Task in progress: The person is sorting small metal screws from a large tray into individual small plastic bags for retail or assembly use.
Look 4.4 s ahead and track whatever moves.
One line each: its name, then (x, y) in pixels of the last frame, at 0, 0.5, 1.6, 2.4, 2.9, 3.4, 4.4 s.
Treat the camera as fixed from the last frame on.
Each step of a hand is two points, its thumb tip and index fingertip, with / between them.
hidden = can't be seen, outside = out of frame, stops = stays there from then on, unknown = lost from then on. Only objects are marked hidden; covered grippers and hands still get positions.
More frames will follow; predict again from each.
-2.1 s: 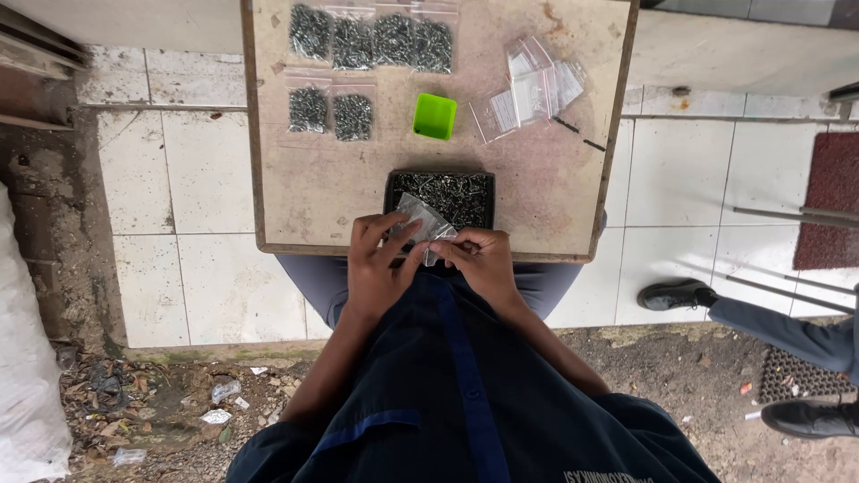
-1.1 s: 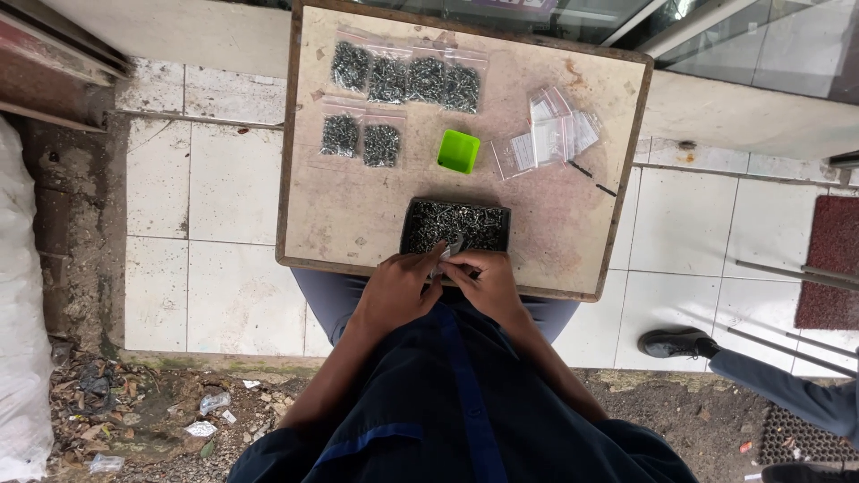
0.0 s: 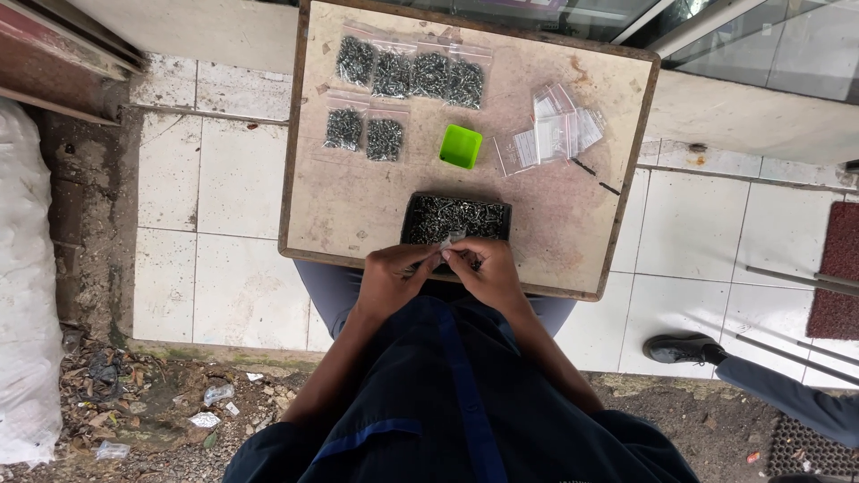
small clear zip bag: (447, 246) (424, 241) (439, 268) (454, 232) (453, 215) (457, 239) (442, 242)
left hand: (437, 255)/(441, 246) (433, 260)/(434, 257) (433, 279)/(447, 239) (449, 229)/(466, 208) (449, 234)/(442, 181) (438, 225)/(437, 208) (456, 255)/(452, 223)
right hand: (445, 247)/(440, 247) (449, 244)/(454, 249) (431, 260)/(441, 247) (444, 214)/(453, 196) (453, 209)/(472, 191) (454, 225)/(460, 224) (439, 238)/(451, 213)

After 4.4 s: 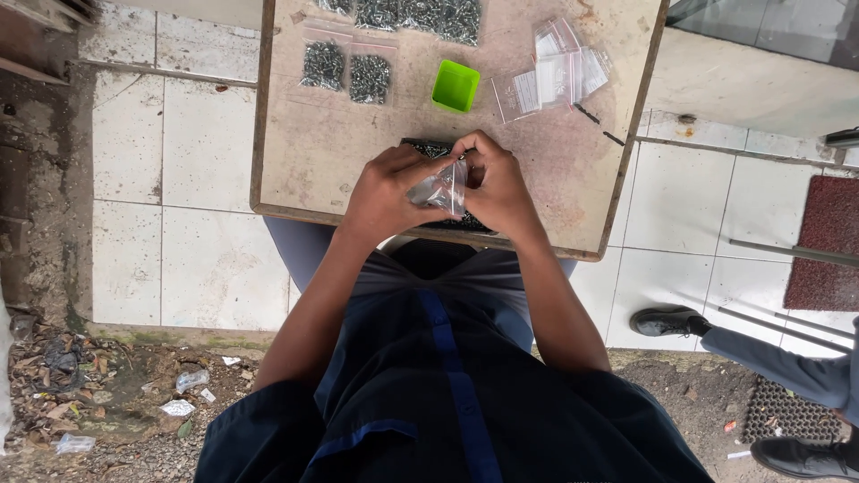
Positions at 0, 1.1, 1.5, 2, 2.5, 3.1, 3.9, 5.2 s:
small clear zip bag: (442, 188) (374, 144) (373, 146) (374, 145) (374, 145) (373, 146) (386, 148) (437, 169)
handful of small metal screws: hidden hidden hidden hidden hidden hidden (460, 189) (465, 166)
left hand: (456, 202)/(454, 162) (386, 156)/(367, 118) (388, 155)/(370, 120) (388, 154)/(371, 120) (388, 154)/(370, 120) (386, 158)/(371, 120) (421, 179)/(390, 116) (464, 188)/(447, 145)
right hand: (437, 184)/(451, 155) (454, 188)/(438, 182) (460, 188)/(447, 173) (468, 182)/(457, 171) (449, 215)/(431, 185) (452, 196)/(446, 188) (457, 170)/(447, 176) (452, 169)/(447, 170)

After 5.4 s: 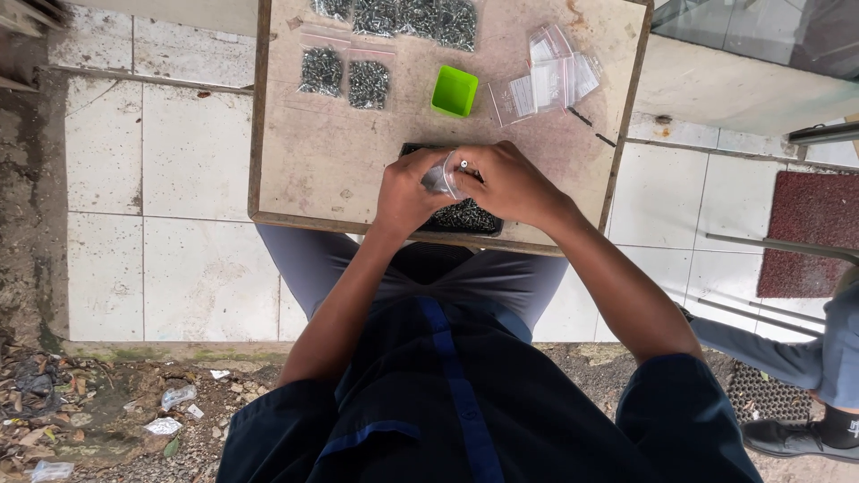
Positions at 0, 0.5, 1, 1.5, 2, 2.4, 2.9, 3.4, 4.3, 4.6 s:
left hand: (472, 190)/(453, 152) (469, 179)/(453, 153) (472, 178)/(455, 148) (467, 170)/(451, 145) (470, 172)/(450, 147) (470, 178)/(451, 149) (467, 167)/(454, 139) (467, 168)/(452, 141) (459, 167)/(448, 151) (457, 172)/(445, 156)
right hand: (452, 175)/(449, 174) (457, 183)/(452, 174) (474, 176)/(475, 163) (460, 160)/(462, 151) (452, 176)/(465, 163) (451, 183)/(459, 166) (484, 160)/(472, 145) (459, 162)/(454, 143) (450, 167)/(442, 139) (461, 164)/(445, 144)

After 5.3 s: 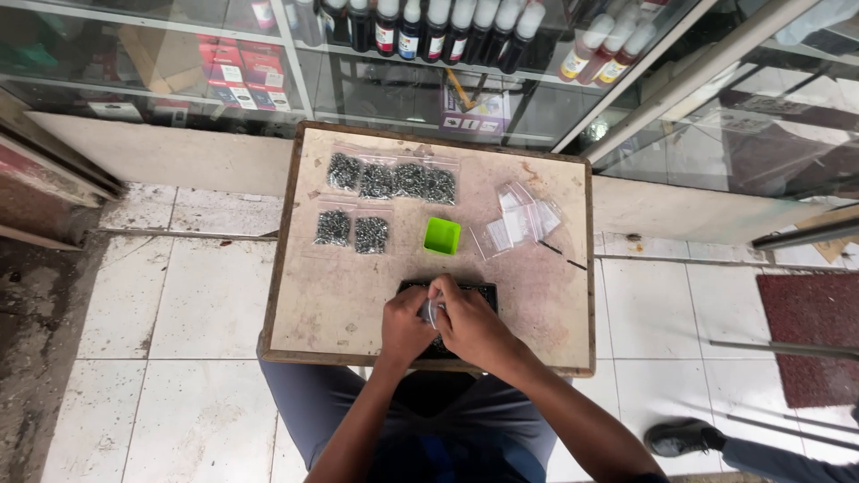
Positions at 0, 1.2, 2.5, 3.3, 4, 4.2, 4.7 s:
small clear zip bag: (429, 311) (433, 306) (431, 307) (375, 287) (390, 308) (392, 311) (402, 312)
left hand: (433, 304)/(433, 303) (461, 318)/(436, 287) (456, 314)/(435, 292) (401, 291)/(379, 267) (420, 309)/(402, 285) (420, 314)/(403, 287) (430, 315)/(413, 288)
right hand: (440, 309)/(431, 297) (445, 301)/(443, 295) (449, 299)/(442, 305) (440, 349)/(427, 319) (443, 337)/(427, 317) (441, 327)/(432, 321) (459, 304)/(449, 300)

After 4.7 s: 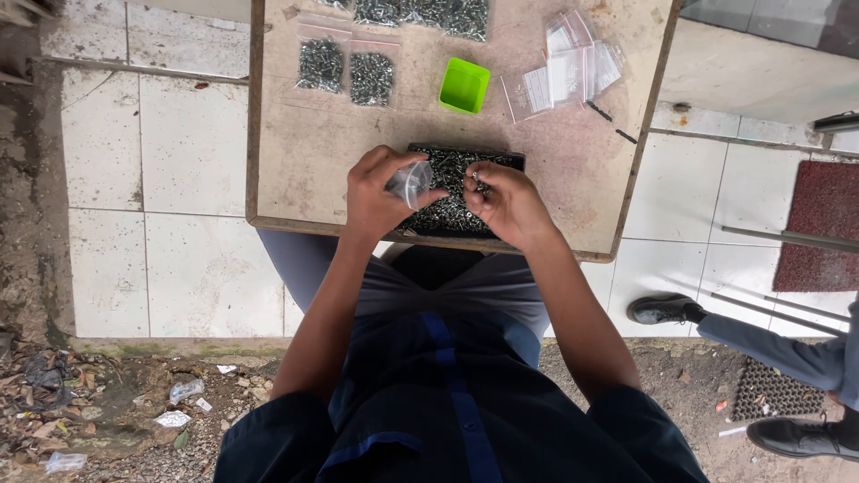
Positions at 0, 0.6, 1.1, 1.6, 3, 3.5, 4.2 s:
small clear zip bag: (409, 181) (446, 211) (450, 207) (449, 202) (448, 190) (446, 190) (441, 185)
left hand: (443, 187)/(424, 153) (484, 209)/(471, 182) (482, 197)/(473, 179) (474, 187)/(472, 171) (477, 185)/(468, 164) (475, 183)/(465, 164) (467, 177)/(455, 165)
right hand: (478, 175)/(467, 170) (478, 207)/(467, 209) (458, 205)/(475, 203) (474, 195)/(472, 189) (483, 185)/(469, 155) (471, 183)/(467, 122) (481, 187)/(475, 126)

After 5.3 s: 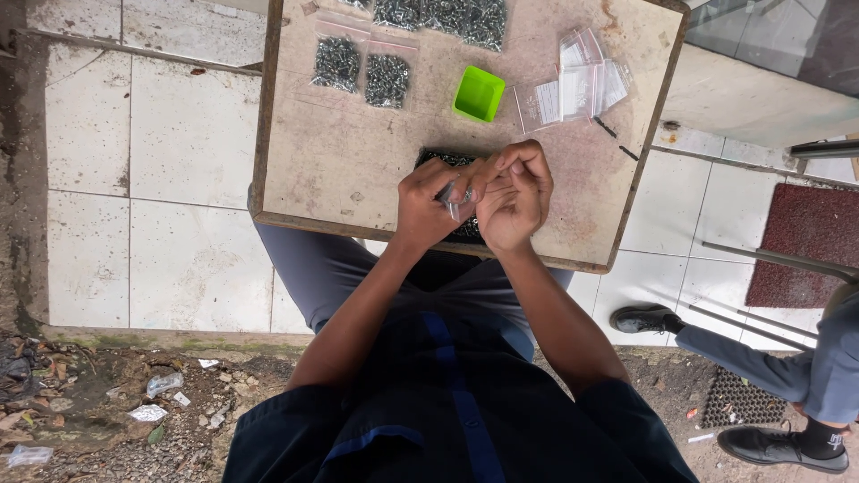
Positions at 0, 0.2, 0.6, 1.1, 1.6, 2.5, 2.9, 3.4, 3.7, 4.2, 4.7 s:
small clear zip bag: (452, 199) (456, 200) (455, 201) (459, 200) (462, 192) (470, 194) (429, 170) (396, 159) (397, 163) (385, 156) (372, 125)
left hand: (480, 185)/(474, 177) (474, 184)/(468, 179) (484, 190)/(470, 187) (485, 186)/(467, 184) (485, 186)/(477, 170) (488, 187)/(485, 169) (469, 169)/(449, 138) (369, 159)/(365, 143) (370, 176)/(376, 169) (378, 177)/(395, 161) (370, 120)/(381, 125)
right hand: (517, 163)/(499, 166) (516, 168)/(500, 173) (510, 184)/(503, 193) (496, 194)/(497, 196) (497, 157)/(483, 136) (503, 179)/(502, 174) (529, 173)/(514, 161) (494, 199)/(484, 189) (458, 222)/(455, 209) (453, 219)/(448, 198) (480, 207)/(473, 200)

